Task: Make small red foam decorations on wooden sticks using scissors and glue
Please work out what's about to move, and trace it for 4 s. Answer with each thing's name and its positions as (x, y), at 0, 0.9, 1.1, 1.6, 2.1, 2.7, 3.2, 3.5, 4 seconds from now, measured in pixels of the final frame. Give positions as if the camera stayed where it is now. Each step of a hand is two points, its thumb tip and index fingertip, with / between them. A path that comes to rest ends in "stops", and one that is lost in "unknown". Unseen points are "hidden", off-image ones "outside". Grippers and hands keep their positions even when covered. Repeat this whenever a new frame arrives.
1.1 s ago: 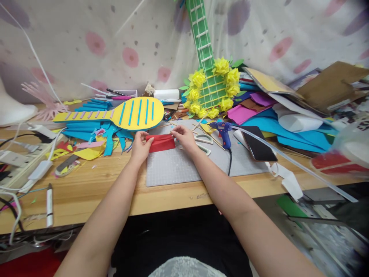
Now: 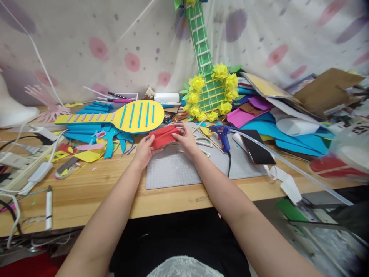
red foam sheet: (164, 136) (164, 140) (161, 139) (160, 138) (152, 131) (149, 130) (142, 127) stops
white-handled scissors: (202, 143) (202, 143) (202, 143) (202, 143) (192, 144) (196, 139) (169, 145) (164, 141) (161, 140)
left hand: (155, 136)/(152, 134) (157, 139)/(155, 140) (153, 138)/(153, 140) (149, 138)/(147, 141) (142, 136)/(143, 138) (139, 136)/(140, 136) (134, 135)/(135, 135) stops
right hand: (171, 134)/(174, 126) (174, 138)/(174, 126) (172, 138)/(173, 127) (173, 135)/(174, 127) (199, 147)/(198, 142) (198, 145)/(198, 143) (165, 151)/(176, 151) (158, 147)/(170, 149) (154, 144)/(168, 149)

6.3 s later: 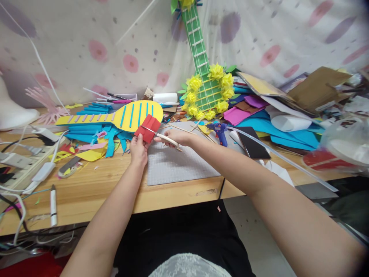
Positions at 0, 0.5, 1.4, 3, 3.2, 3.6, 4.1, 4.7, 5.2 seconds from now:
red foam sheet: (148, 129) (149, 130) (156, 140) (182, 134) (178, 134) (172, 134) stops
white-handled scissors: (160, 135) (159, 135) (185, 129) (195, 131) stops
short wooden stick: (165, 144) (165, 144) (165, 144) (165, 144) (165, 144) (164, 143) (153, 137) (152, 135) (150, 135)
left hand: (140, 132)/(142, 134) (141, 133)/(142, 134) (151, 135)/(150, 137) unknown
right hand: (152, 139)/(166, 144) (150, 138)/(162, 142) (190, 132)/(191, 127) (177, 133)/(180, 128) unknown

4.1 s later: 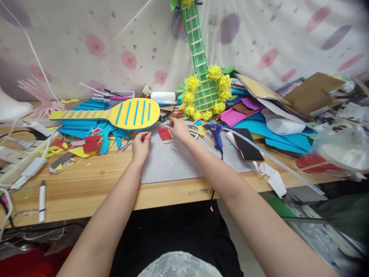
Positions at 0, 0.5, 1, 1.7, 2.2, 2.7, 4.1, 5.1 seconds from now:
blue hot glue gun: (216, 132) (216, 132) (216, 132) (217, 129) (227, 118) (223, 115) (180, 134) (179, 135)
short wooden stick: (148, 135) (147, 133) (146, 133) (151, 134) (152, 134) (152, 135) (156, 138) (157, 139)
left hand: (150, 134)/(150, 134) (149, 134)/(148, 133) (147, 134)/(146, 129) (152, 135)/(150, 132) (155, 135)/(151, 132) stops
right hand: (169, 128)/(169, 125) (163, 135)/(164, 135) (177, 133)/(177, 133) (212, 135)/(215, 135) (221, 123)/(222, 126) (218, 122)/(221, 123) (175, 138)/(180, 146) (174, 139)/(183, 146)

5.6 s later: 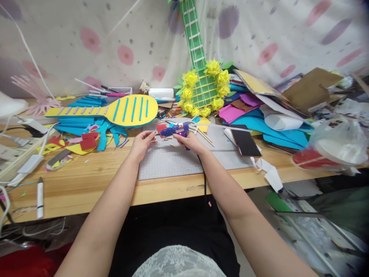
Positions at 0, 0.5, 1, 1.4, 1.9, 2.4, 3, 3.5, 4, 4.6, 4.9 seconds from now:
red foam sheet: (161, 129) (161, 129) (161, 129) (161, 129) (161, 129) (161, 129) (161, 129) (163, 131) (160, 129) (170, 124) (169, 125)
blue hot glue gun: (177, 131) (178, 129) (180, 129) (179, 130) (178, 132) (218, 114) (215, 124) stops
short wooden stick: (155, 134) (156, 132) (157, 133) (157, 134) (156, 138) (148, 133) (148, 132) (148, 132) (148, 133) (161, 128) hidden
left hand: (156, 133)/(154, 133) (158, 134)/(156, 134) (158, 135)/(156, 134) (157, 134)/(156, 134) (156, 133)/(154, 133) (149, 128)/(147, 130) (150, 129)/(148, 130) (149, 129)/(148, 130) (149, 129)/(148, 130) (161, 126)/(161, 127) (161, 128)/(159, 130)
right hand: (173, 135)/(181, 142) (174, 133)/(182, 140) (174, 133)/(182, 139) (174, 134)/(183, 140) (173, 137)/(183, 143) (210, 118)/(211, 122) (207, 138)/(215, 135) (160, 126)/(158, 124) (162, 120)/(161, 119) (172, 124)/(177, 119) (171, 123)/(175, 118)

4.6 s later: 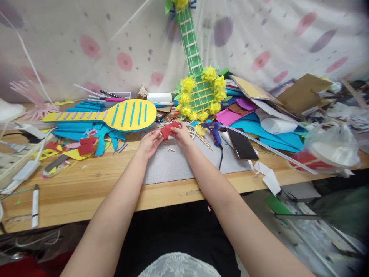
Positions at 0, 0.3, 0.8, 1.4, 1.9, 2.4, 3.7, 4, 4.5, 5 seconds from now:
red foam sheet: (169, 129) (167, 131) (165, 130) (166, 131) stops
left hand: (160, 131)/(160, 132) (160, 133)/(158, 135) (160, 132)/(158, 134) (159, 132)/(157, 134) (159, 131)/(156, 133) (159, 133)/(152, 131) (156, 133)/(149, 135) (157, 134)/(150, 135) (159, 135)/(152, 135) (158, 134)/(156, 132)
right hand: (171, 128)/(175, 123) (169, 128)/(173, 122) (167, 129)/(171, 123) (168, 130)/(171, 123) (167, 131)/(170, 124) (167, 131)/(171, 124) (157, 138)/(163, 127) (158, 137)/(164, 127) stops

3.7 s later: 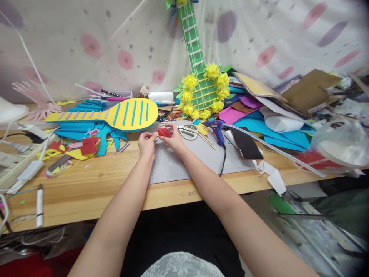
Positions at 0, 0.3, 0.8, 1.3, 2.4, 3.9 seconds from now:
left hand: (158, 132)/(151, 134) (159, 133)/(152, 134) (161, 134)/(154, 134) (161, 134)/(158, 131) (160, 134)/(151, 134) (158, 132)/(146, 134)

